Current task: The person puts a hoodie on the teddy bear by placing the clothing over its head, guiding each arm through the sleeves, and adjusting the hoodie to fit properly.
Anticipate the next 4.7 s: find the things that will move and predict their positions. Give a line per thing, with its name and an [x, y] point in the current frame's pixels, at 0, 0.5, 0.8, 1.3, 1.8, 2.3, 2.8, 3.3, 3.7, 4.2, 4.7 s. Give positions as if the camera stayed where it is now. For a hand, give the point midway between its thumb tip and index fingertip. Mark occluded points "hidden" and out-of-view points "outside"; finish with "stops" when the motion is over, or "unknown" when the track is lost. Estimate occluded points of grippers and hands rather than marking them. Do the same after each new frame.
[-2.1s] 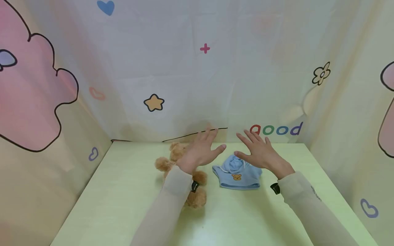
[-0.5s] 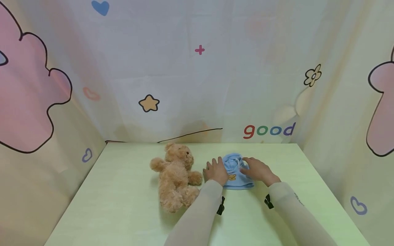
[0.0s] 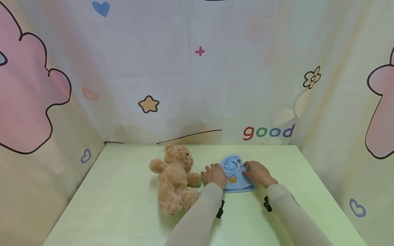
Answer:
small light blue hoodie: [234, 174] [235, 176] [237, 169] [236, 153] [229, 146] [213, 142] [198, 145] [187, 157] [182, 163] [180, 165] [177, 164]
left hand: [220, 167] [224, 167] [225, 159] [225, 146] [217, 138] [202, 131] [188, 133] [178, 141] [174, 148] [168, 154] [164, 156]
right hand: [242, 166] [244, 165] [245, 159] [245, 146] [241, 137] [228, 135] [215, 137] [205, 148] [200, 156] [197, 161] [196, 162]

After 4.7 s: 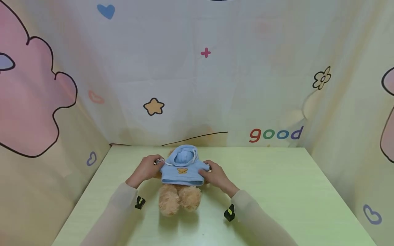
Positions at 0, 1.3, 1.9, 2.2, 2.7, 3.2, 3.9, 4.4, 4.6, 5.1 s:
tan teddy bear: [180, 189] [208, 184] [208, 184] [208, 184] [208, 184] [212, 180] [218, 185] stops
small light blue hoodie: [183, 167] [210, 164] [208, 164] [207, 161] [207, 155] [210, 150] [212, 136] [212, 139] [213, 141] [216, 146]
left hand: [170, 159] [203, 176] [197, 172] [198, 168] [199, 158] [203, 147] [205, 136] [205, 141] [207, 143] [208, 150]
right hand: [201, 165] [226, 156] [222, 168] [219, 168] [219, 159] [221, 148] [222, 135] [222, 138] [223, 141] [224, 150]

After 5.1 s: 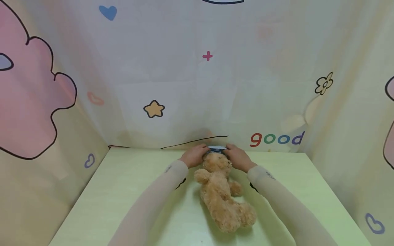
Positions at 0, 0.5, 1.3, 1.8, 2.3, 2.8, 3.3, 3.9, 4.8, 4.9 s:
tan teddy bear: [219, 191] [219, 191] [213, 187] [209, 184] stops
small light blue hoodie: [216, 150] [214, 151] [213, 152] [210, 153] [211, 152] [211, 152] [211, 155] stops
left hand: [208, 153] [213, 153] [209, 158] [205, 158] [203, 160] [209, 162] [208, 162] [204, 166] [199, 168] [200, 169]
right hand: [224, 154] [225, 155] [220, 159] [215, 158] [216, 163] [218, 165] [218, 168] [221, 167] [217, 164] [217, 164]

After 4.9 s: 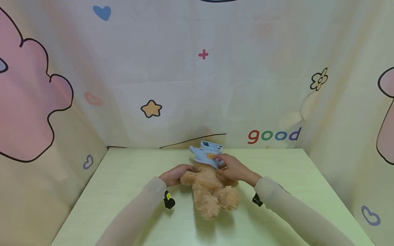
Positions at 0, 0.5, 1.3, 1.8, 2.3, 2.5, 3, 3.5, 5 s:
tan teddy bear: [209, 182] [205, 183] [208, 185] [209, 186] [208, 188] [210, 188] [206, 187] [210, 188] [214, 194]
small light blue hoodie: [208, 154] [212, 151] [215, 148] [215, 148] [216, 149] [214, 149] [203, 161] [193, 172] [206, 159]
left hand: [199, 168] [197, 162] [203, 154] [203, 156] [204, 158] [205, 156] [207, 153] [203, 158] [204, 165]
right hand: [215, 162] [216, 158] [219, 158] [218, 160] [220, 154] [217, 149] [213, 152] [217, 157] [215, 162]

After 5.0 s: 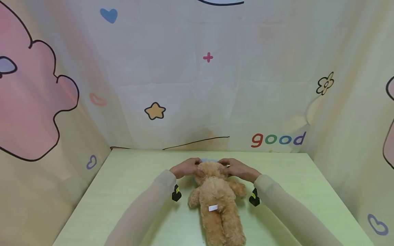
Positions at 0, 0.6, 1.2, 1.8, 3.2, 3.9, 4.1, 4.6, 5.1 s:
tan teddy bear: [217, 197] [215, 198] [210, 193] [213, 193] [213, 192] [215, 193] [215, 192] [210, 186] [211, 181]
small light blue hoodie: [209, 161] [208, 159] [211, 159] [213, 160] [211, 161] [211, 161] [211, 159] [206, 153] [209, 149]
left hand: [207, 168] [204, 168] [204, 162] [207, 165] [210, 167] [203, 178] [205, 174] [205, 161] [198, 164]
right hand: [218, 165] [219, 166] [220, 162] [223, 167] [222, 169] [219, 173] [219, 173] [217, 170] [221, 166]

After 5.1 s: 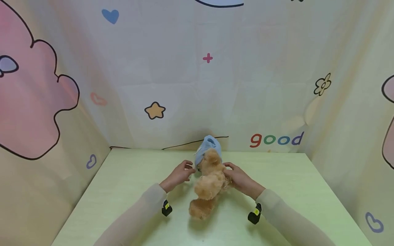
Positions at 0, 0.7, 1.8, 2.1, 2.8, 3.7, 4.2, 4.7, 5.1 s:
small light blue hoodie: [208, 148] [214, 153] [214, 159] [213, 161] [214, 165] [213, 159] stops
left hand: [198, 163] [208, 165] [211, 166] [211, 169] [207, 175] [207, 158] [211, 160] stops
right hand: [221, 166] [230, 168] [220, 164] [220, 167] [220, 178] [219, 160] stops

